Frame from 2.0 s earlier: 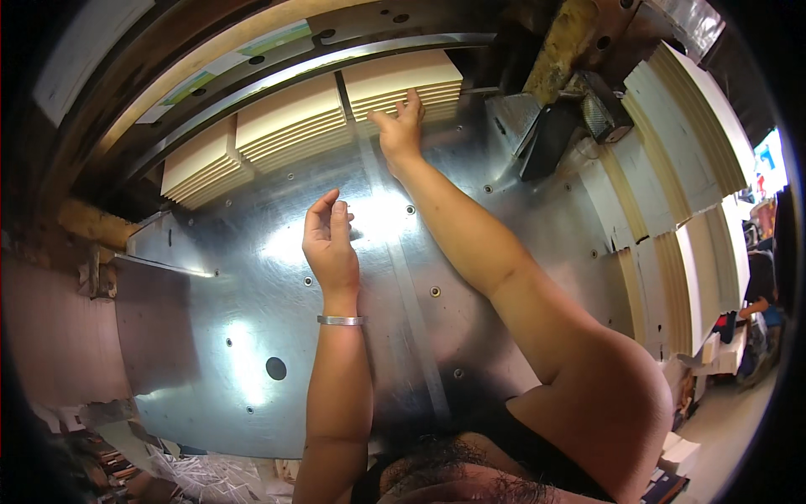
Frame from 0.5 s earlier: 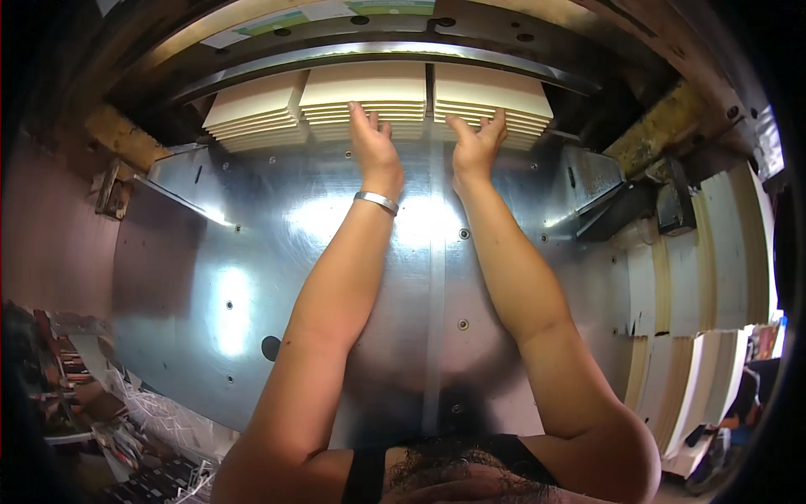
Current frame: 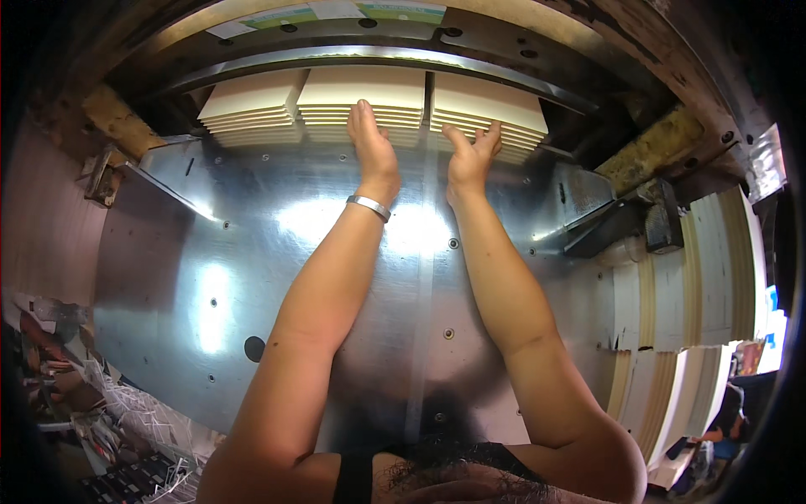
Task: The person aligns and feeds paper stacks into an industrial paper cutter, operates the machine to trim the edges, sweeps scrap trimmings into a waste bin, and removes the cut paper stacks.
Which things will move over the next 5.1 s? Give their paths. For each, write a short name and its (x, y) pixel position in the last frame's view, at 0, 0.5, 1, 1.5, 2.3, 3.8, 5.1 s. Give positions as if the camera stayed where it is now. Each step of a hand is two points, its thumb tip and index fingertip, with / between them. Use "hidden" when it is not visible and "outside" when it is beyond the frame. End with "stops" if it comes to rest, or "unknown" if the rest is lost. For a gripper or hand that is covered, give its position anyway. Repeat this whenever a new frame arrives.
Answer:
stack of cream paper booklets: (487, 111) (489, 111) (487, 115) (487, 126) (488, 127) (487, 127) (485, 118)

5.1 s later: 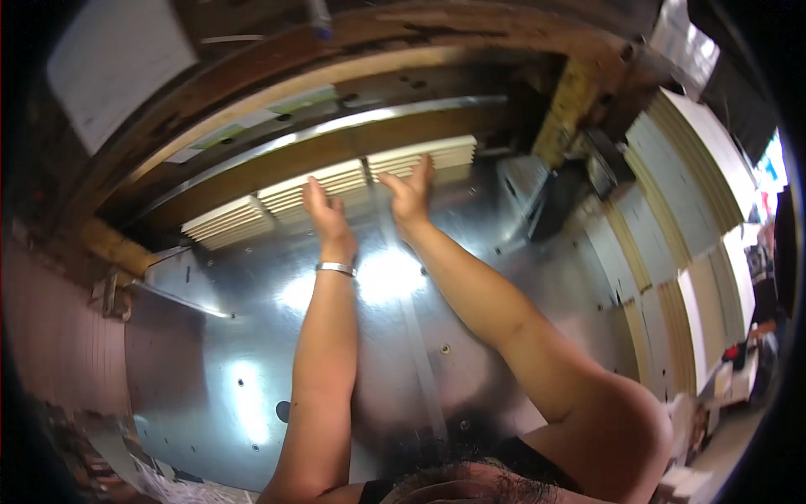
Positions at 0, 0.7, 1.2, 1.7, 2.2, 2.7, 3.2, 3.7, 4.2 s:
left hand: (309, 181)/(307, 182) (308, 183)/(306, 182) (310, 183)/(308, 182) (315, 180)/(307, 183) (314, 180)/(309, 184) (314, 179)/(310, 183) (315, 179)/(310, 182) (307, 184)/(308, 186) (194, 237)/(214, 224)

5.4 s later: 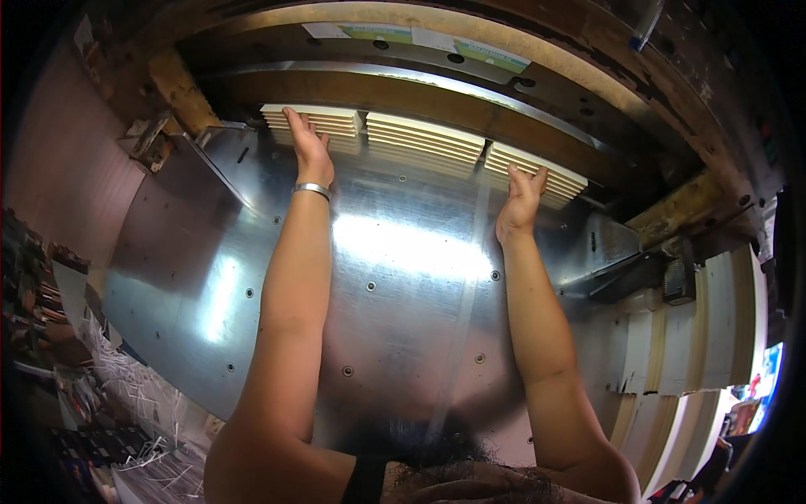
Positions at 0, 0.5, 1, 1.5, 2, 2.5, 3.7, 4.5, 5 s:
left hand: (281, 110)/(290, 113) (288, 103)/(296, 107) (297, 104)/(302, 108) (294, 102)/(298, 106) (293, 102)/(295, 108) (291, 105)/(295, 108) (436, 140)/(409, 132) (433, 135)/(410, 132) (431, 134)/(411, 132)

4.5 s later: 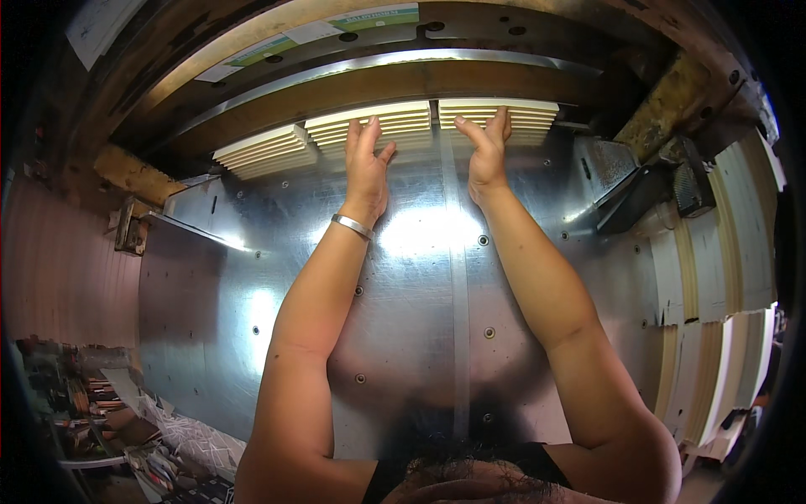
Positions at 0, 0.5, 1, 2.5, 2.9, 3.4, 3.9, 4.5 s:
stack of cream paper booklets: (497, 115) (503, 114) (508, 114) (508, 135) stops
left hand: (372, 120)/(358, 122) (369, 119)/(359, 122) (405, 162)/(408, 136) (370, 426)/(338, 379) (278, 430)/(247, 394) (276, 434)/(253, 403) (267, 424)/(246, 400) (276, 432)/(251, 409)

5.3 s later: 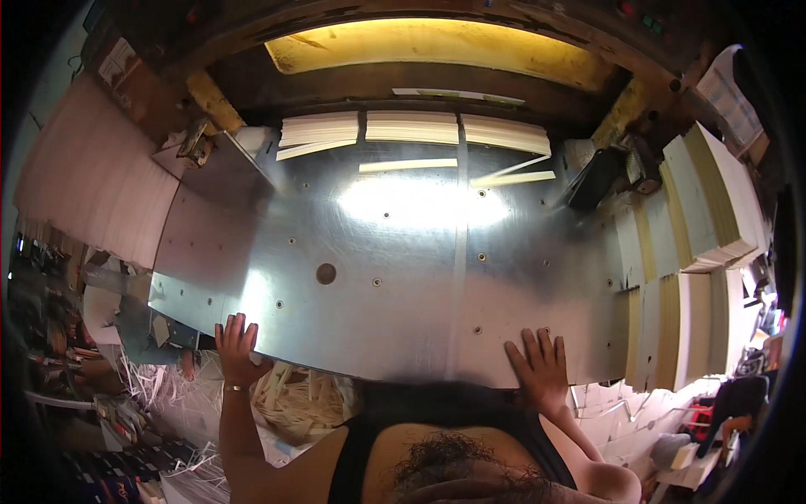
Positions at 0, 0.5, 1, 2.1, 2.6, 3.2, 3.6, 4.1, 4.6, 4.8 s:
bundle of paper trimmings: (317, 139) (317, 139) (317, 139) (317, 139) (317, 139) (317, 139) (309, 133) (322, 164) hidden hidden
left hand: (267, 358)/(252, 327) (265, 353)/(249, 314) (277, 259)/(255, 240) unknown
right hand: (508, 395)/(510, 345) (505, 393)/(510, 345) (499, 387)/(508, 334) (493, 389)/(516, 329) (498, 365)/(514, 311) (365, 179)/(354, 131) (309, 151)/(322, 107) (323, 180)/(326, 151) (408, 155)/(415, 105) (408, 157)/(419, 112)

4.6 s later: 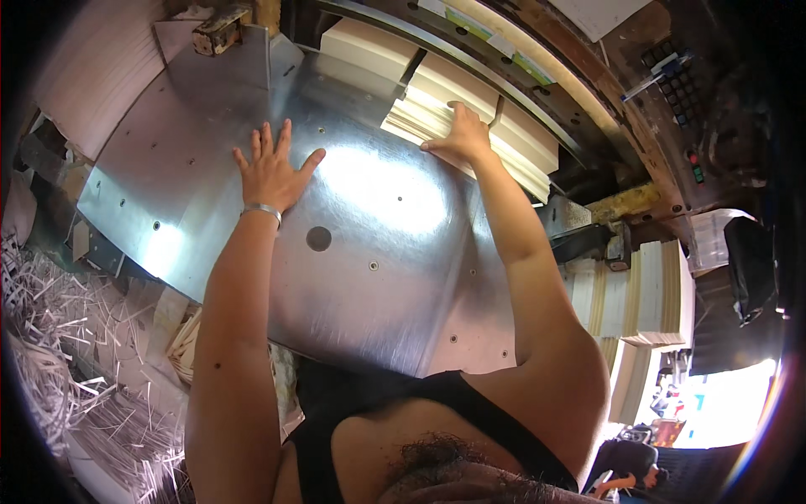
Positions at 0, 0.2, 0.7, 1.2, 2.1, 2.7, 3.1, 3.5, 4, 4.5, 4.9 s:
bundle of paper trimmings: (428, 125) (425, 124) (393, 183) (405, 216) (405, 216) (389, 202) (300, 284) (216, 361) (213, 342) hidden hidden
bundle of paper trimmings: (523, 171) (523, 171) (523, 171) (523, 171) (505, 167) (398, 178) (308, 249) (216, 339) (223, 325) hidden hidden
right hand: (423, 145)/(451, 102) (421, 146)/(446, 109) (373, 200)/(403, 160) (465, 206)/(512, 188) (489, 172)/(510, 153) (392, 218)/(414, 162) (322, 323)/(325, 239) (269, 424)/(217, 356) (391, 295)/(403, 225) (520, 210)/(541, 200) (519, 183)/(552, 182)

